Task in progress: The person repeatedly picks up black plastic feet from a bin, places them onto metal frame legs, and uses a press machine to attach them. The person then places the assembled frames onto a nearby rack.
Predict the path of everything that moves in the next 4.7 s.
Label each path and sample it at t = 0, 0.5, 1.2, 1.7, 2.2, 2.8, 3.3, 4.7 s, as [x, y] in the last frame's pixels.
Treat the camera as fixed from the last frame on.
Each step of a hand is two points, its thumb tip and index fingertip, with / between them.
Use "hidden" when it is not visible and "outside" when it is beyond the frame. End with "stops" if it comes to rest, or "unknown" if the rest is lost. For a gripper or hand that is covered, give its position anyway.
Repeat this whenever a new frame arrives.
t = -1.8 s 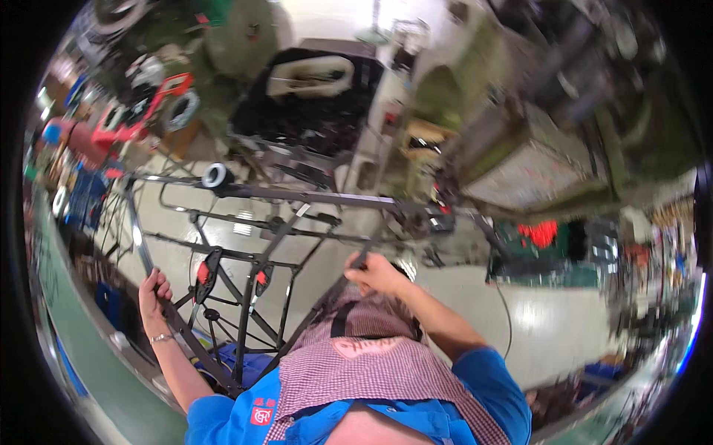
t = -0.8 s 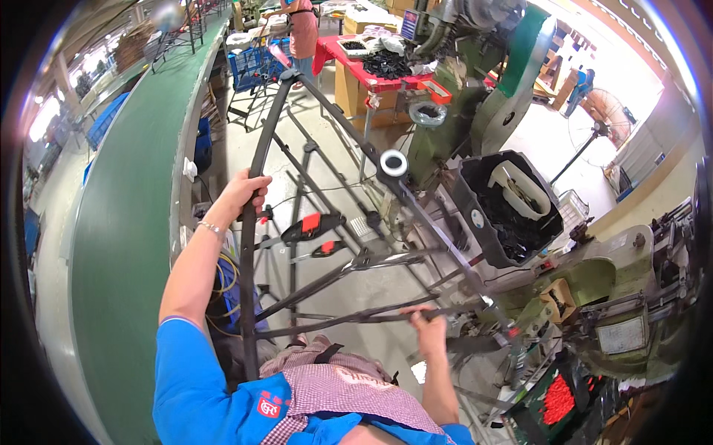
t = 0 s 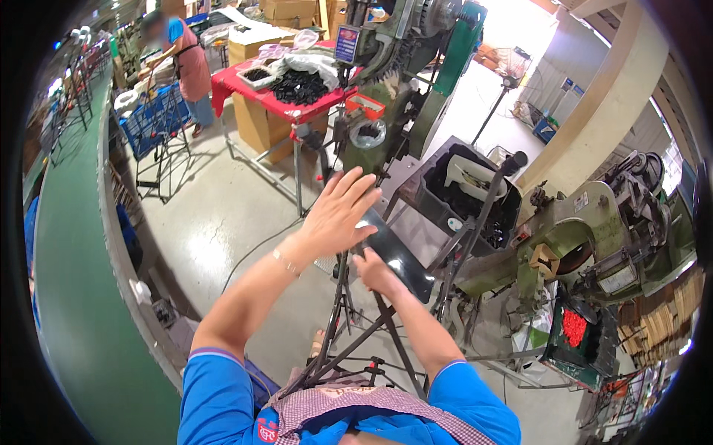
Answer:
black metal stroller frame: [390, 306] [365, 234] [345, 216] [355, 219] [348, 204] [345, 154] [341, 131] [361, 172]
wide black plastic strap: [396, 254] [350, 184] [336, 122] [328, 136] [325, 131] [331, 130] [334, 126] [331, 116]
left hand: [368, 223]/[370, 197] [339, 184]/[338, 178] [325, 125]/[318, 123] [335, 125]/[336, 123] [339, 108]/[341, 107] [323, 107]/[325, 112] [323, 101]/[326, 101] [313, 105]/[314, 102]
right hand: [354, 257]/[359, 255] [411, 261]/[415, 261] [411, 290]/[402, 299] [445, 329]/[436, 349] [410, 312]/[405, 326] [394, 266]/[388, 278] [395, 235]/[390, 244] [383, 229]/[384, 250]

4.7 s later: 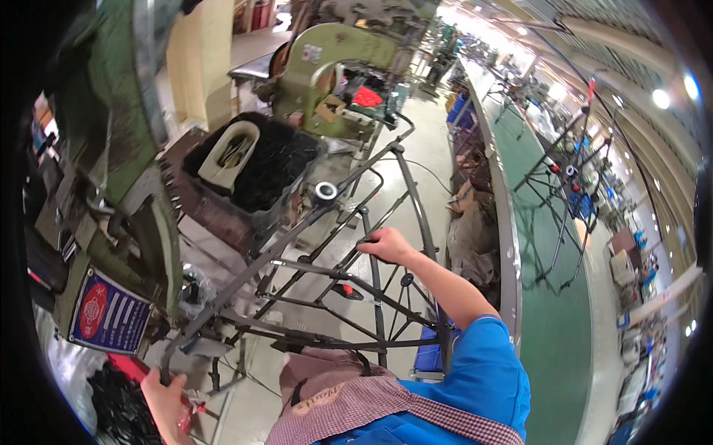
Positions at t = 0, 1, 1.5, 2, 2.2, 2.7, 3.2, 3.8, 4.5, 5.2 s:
black metal stroller frame: [334, 273] [530, 299] [473, 405] outside outside outside outside stops
small black plastic piece: hidden hidden hidden hidden hidden hidden hidden hidden [130, 392] [188, 349]
left hand: [182, 380]/[173, 379] [541, 235]/[521, 212] unknown
right hand: [361, 249]/[371, 248] [407, 378]/[408, 371] [404, 420]/[398, 415] outside [362, 421]/[356, 419] [228, 301]/[223, 290] [196, 275]/[190, 264] [197, 266]/[200, 263] [199, 316]/[207, 316] [288, 300]/[285, 299]

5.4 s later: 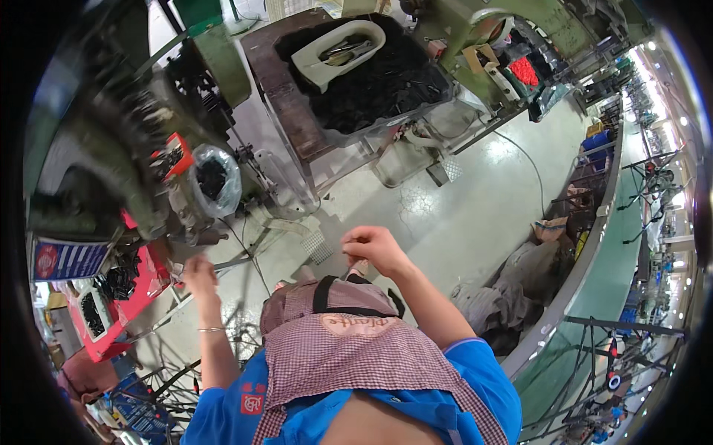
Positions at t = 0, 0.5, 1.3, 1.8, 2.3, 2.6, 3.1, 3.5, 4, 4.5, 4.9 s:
wide black plastic strap: hidden hidden hidden [560, 94] [553, 98] [563, 97] [604, 95] [549, 135] [538, 125] [520, 111] [517, 124]
small black plastic foot: hidden hidden [434, 89] [497, 135] [537, 118] [537, 118] [544, 123] [539, 116] hidden hidden hidden
left hand: [204, 253]/[207, 251] [374, 106]/[371, 103] [436, 91]/[435, 89] [498, 138]/[498, 134] [538, 123]/[538, 121] [537, 122]/[537, 121] [544, 125]/[544, 123] [539, 111]/[536, 110] [522, 97]/[521, 96] [513, 97]/[512, 97] [513, 107]/[509, 102]
right hand: [345, 248]/[343, 245] [443, 230]/[443, 229] [534, 97]/[533, 97] [543, 107]/[542, 104] [542, 119]/[534, 102] [567, 98]/[563, 86] [604, 92]/[611, 86] [549, 128]/[547, 122] [545, 107]/[541, 101] [532, 103]/[528, 99] [532, 88]/[533, 88]

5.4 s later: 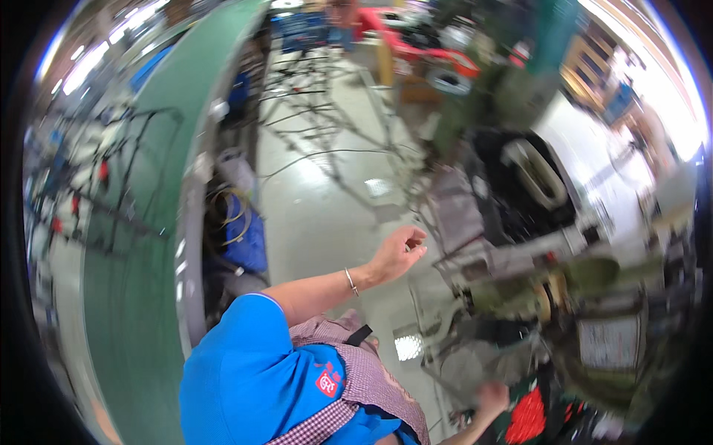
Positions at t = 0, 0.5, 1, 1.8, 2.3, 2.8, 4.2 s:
black metal stroller frame: [95, 189] [95, 189] [101, 182] [158, 184] [284, 221] [384, 233] [415, 232]
left hand: [424, 249]/[423, 238] [84, 170]/[78, 175] [41, 208]/[48, 209] unknown
right hand: [487, 385]/[490, 384] [335, 292]/[338, 290] [296, 213]/[298, 223] [315, 231]/[313, 236] [444, 351]/[435, 359] [527, 354]/[516, 353] [517, 355]/[532, 359]

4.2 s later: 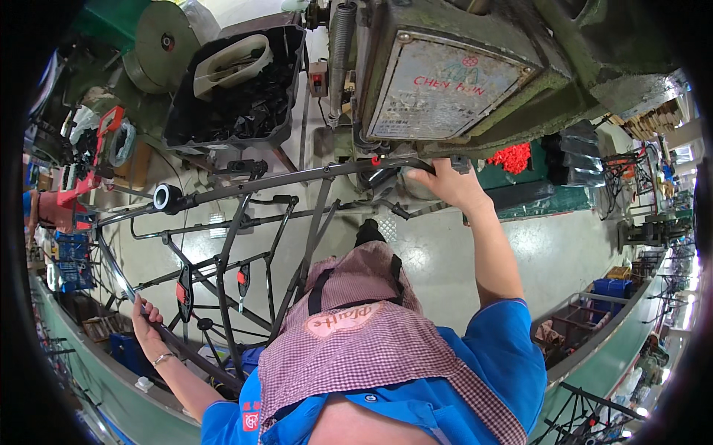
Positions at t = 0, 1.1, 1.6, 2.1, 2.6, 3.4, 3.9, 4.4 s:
black metal stroller frame: [239, 256] [227, 268] [219, 277] [186, 300] [172, 279] [139, 254] [151, 228] [137, 238]
wide black plastic strap: [381, 178] [377, 172] [361, 194] [343, 216] [189, 59] [138, 205] [143, 205] [135, 162]
left hand: [135, 292]/[141, 301] [135, 298]/[141, 306] [151, 309]/[153, 319] [131, 329]/[133, 339] [181, 298]/[183, 302] [111, 241]/[108, 235] [90, 226]/[87, 222] [85, 191]/[83, 192]
right hand: [406, 173]/[422, 150] [310, 247]/[308, 241] [332, 260]/[325, 256] [284, 266]/[277, 263] [122, 262]/[124, 263] [135, 237]/[133, 231] [228, 220]/[233, 234] [205, 252]/[210, 268]

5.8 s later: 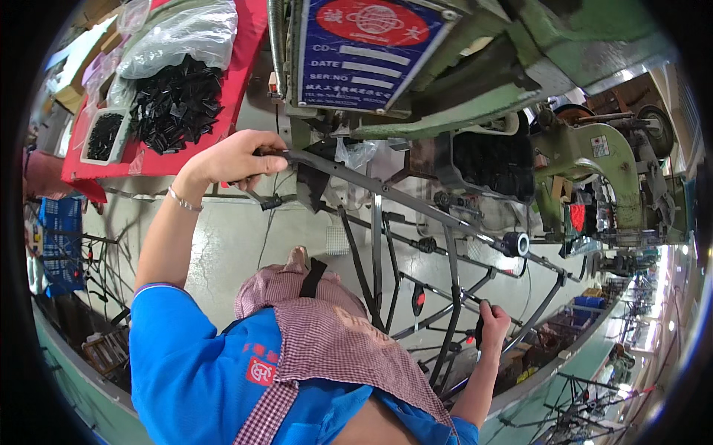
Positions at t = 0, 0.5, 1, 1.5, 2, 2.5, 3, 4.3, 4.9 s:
black metal stroller frame: [429, 267] [411, 254] [409, 255] [408, 259] [437, 289] [420, 318] [431, 395] [142, 325] [139, 303]
left hand: [283, 157]/[283, 159] [276, 141]/[276, 134] [271, 159]/[272, 142] [271, 162]/[272, 140] [262, 176]/[257, 164] [297, 264]/[307, 246] outside/[552, 435] [138, 305]/[141, 311] [193, 295]/[187, 293]
right hand: [484, 304]/[487, 320] [490, 298]/[489, 313] [482, 294]/[484, 312] [483, 292]/[484, 309] [466, 296]/[466, 304] [399, 338]/[404, 339] [346, 389]/[350, 382] [311, 344]/[312, 334] [370, 153]/[369, 149]

